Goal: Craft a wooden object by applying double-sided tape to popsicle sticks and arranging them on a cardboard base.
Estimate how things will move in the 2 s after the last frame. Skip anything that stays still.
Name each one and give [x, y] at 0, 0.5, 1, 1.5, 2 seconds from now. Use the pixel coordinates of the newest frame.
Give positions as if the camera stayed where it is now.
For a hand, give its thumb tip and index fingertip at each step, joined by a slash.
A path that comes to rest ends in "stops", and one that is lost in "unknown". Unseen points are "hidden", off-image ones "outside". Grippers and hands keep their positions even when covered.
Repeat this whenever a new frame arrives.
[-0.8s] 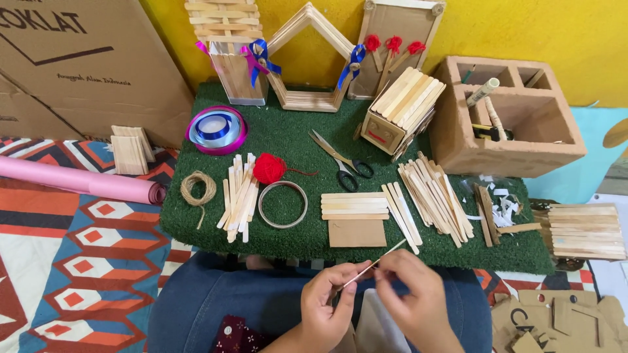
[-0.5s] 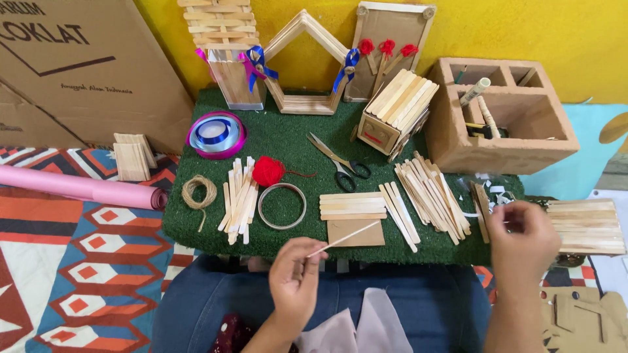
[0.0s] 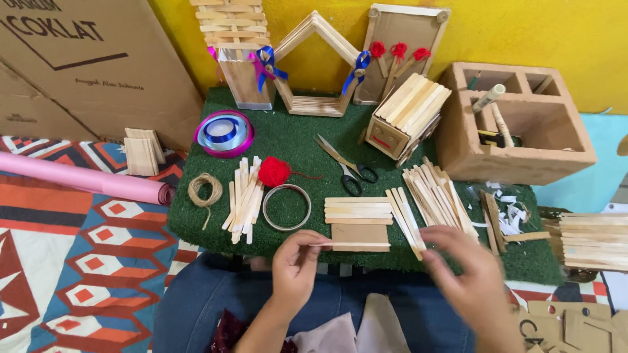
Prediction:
left hand: [318, 244]/[326, 243] [320, 247]/[328, 246] [334, 252]/[336, 243] [333, 254]/[339, 244] [329, 254]/[339, 245]
right hand: [425, 252]/[421, 241] [380, 248]/[374, 245] [381, 240]/[380, 232] [382, 237]/[377, 227] [388, 236]/[381, 233]

